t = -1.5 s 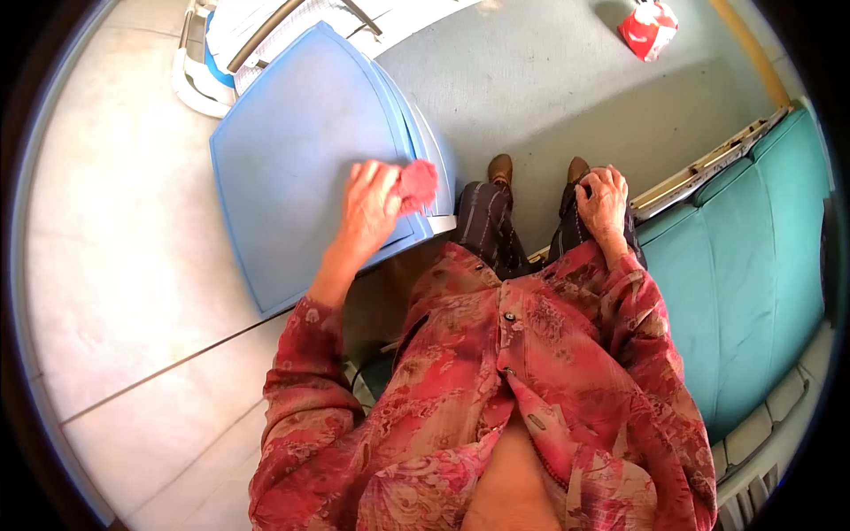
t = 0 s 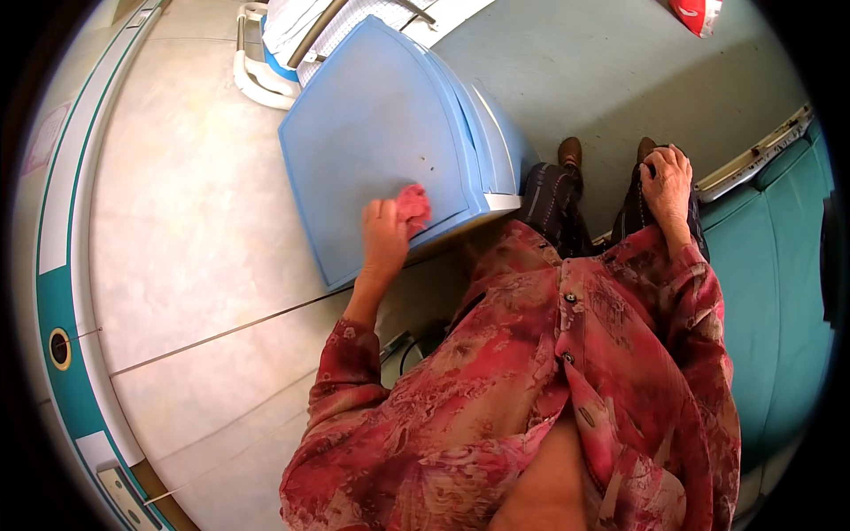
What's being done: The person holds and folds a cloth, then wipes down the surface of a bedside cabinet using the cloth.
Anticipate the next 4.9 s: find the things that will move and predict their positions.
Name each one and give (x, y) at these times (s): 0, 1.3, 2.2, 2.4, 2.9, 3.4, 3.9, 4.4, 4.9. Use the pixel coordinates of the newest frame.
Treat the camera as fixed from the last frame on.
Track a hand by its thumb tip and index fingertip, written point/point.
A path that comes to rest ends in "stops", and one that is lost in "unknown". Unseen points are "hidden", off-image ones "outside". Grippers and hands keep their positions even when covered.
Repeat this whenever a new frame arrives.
small red cloth: (412, 208) (419, 181) (301, 120) (292, 143) (402, 189) (374, 133) (358, 69) (450, 195) (401, 86)
left hand: (407, 216)/(403, 209) (406, 191)/(403, 185) (305, 117)/(299, 114) (289, 149)/(284, 150) (389, 204)/(387, 195) (364, 145)/(362, 139) (351, 77)/(346, 74) (435, 201)/(435, 190) (390, 96)/(387, 85)

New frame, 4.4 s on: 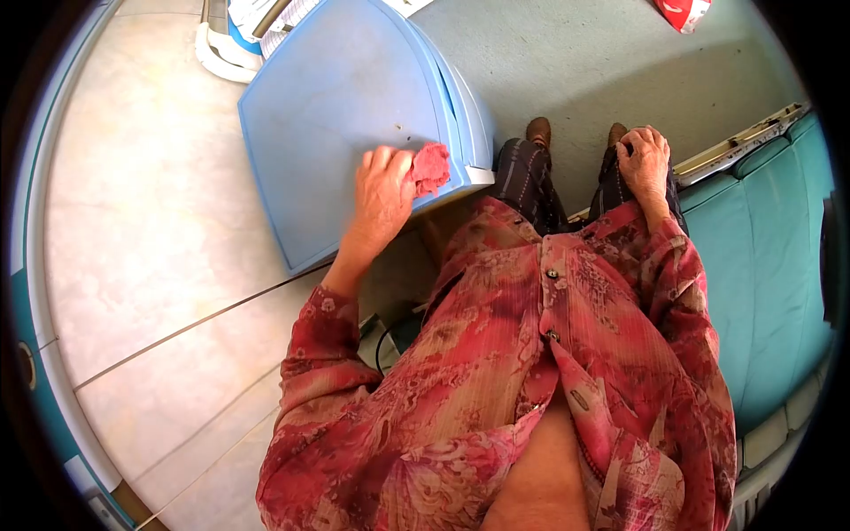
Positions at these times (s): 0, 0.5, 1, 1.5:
small red cloth: (428, 169) (372, 52) (351, 15) (426, 114)
left hand: (410, 175)/(411, 164) (359, 63)/(356, 51) (348, 22)/(339, 15) (419, 122)/(407, 109)

